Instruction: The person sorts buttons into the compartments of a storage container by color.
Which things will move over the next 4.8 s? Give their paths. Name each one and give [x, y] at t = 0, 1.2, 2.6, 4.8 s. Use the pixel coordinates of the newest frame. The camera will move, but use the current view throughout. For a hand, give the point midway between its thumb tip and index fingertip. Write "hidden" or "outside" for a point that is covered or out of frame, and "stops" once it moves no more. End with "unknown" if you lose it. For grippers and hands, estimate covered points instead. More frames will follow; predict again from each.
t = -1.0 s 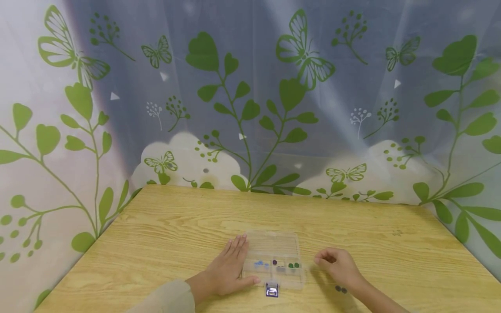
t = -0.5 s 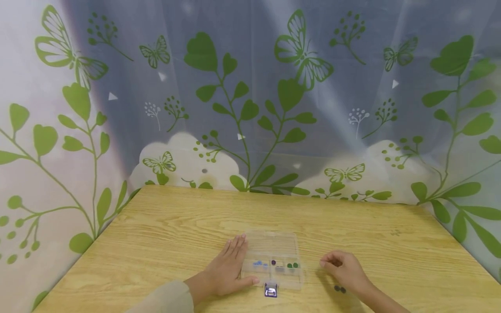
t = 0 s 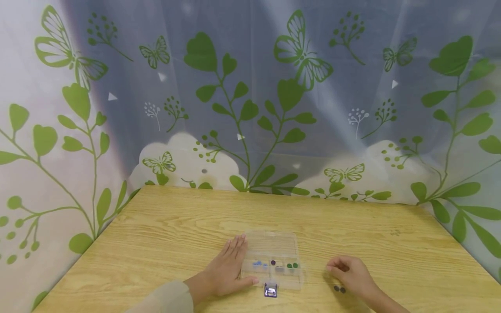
dark gray button: [337, 288] [336, 289] [335, 286] [315, 274]
right hand: [323, 263] [331, 280] [332, 277] [315, 268]

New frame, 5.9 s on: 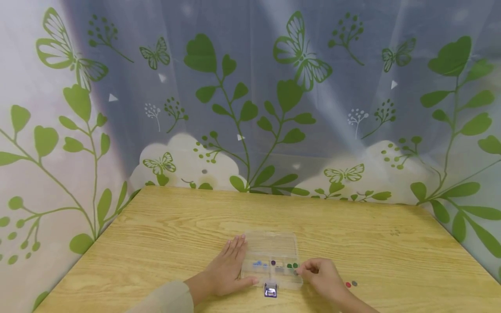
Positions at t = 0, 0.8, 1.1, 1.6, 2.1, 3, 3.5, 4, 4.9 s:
right hand: [296, 266] [290, 268] [290, 270] [294, 266] [304, 264] [321, 268] [328, 269] [336, 275] [337, 282]

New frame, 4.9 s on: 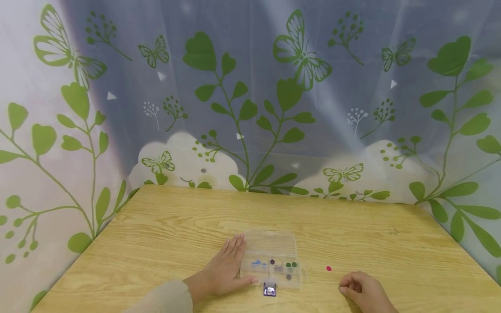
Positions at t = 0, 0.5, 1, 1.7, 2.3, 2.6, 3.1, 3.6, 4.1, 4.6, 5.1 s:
dark gray button: hidden hidden [338, 285] [337, 281] [330, 279] [325, 276] [319, 274] [311, 271] [303, 272] [295, 271] [289, 273]
right hand: [336, 282] [336, 281] [336, 278] [336, 275] [328, 272] [323, 271] [319, 268] [311, 266] [303, 265] [294, 265] [289, 267]

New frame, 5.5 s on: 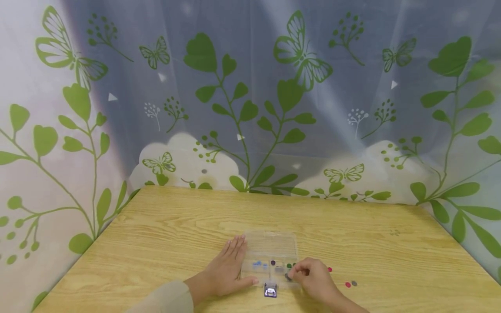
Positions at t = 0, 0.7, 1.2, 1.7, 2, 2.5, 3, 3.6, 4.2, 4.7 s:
right hand: [289, 270] [293, 267] [302, 265] [311, 265] [316, 263] [323, 262] [331, 266] [341, 273] [341, 276] [341, 278]

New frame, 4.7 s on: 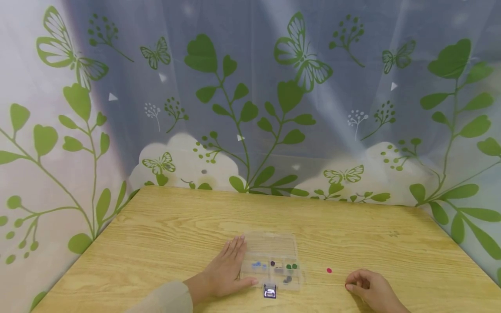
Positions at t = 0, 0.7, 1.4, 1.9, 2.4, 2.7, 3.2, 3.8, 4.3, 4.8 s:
pinkish red button: [347, 286] [347, 287] [344, 287] [342, 281] [336, 276] [333, 274] [327, 273] [318, 271] [311, 269] [301, 268]
right hand: [341, 279] [341, 279] [341, 280] [339, 276] [333, 271] [331, 269] [323, 267] [316, 266] [309, 263] [300, 262]

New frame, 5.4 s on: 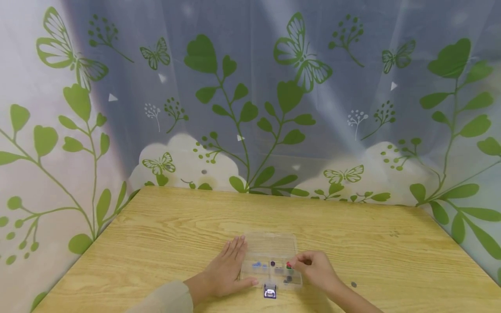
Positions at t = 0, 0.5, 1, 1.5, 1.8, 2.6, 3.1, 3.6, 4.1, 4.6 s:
pinkish red button: [289, 265] [274, 264] [261, 270] [257, 273] [256, 275] stops
right hand: [289, 259] [276, 259] [262, 264] [258, 266] [256, 269] [271, 257] [291, 259] [306, 258] [315, 256] [320, 258]

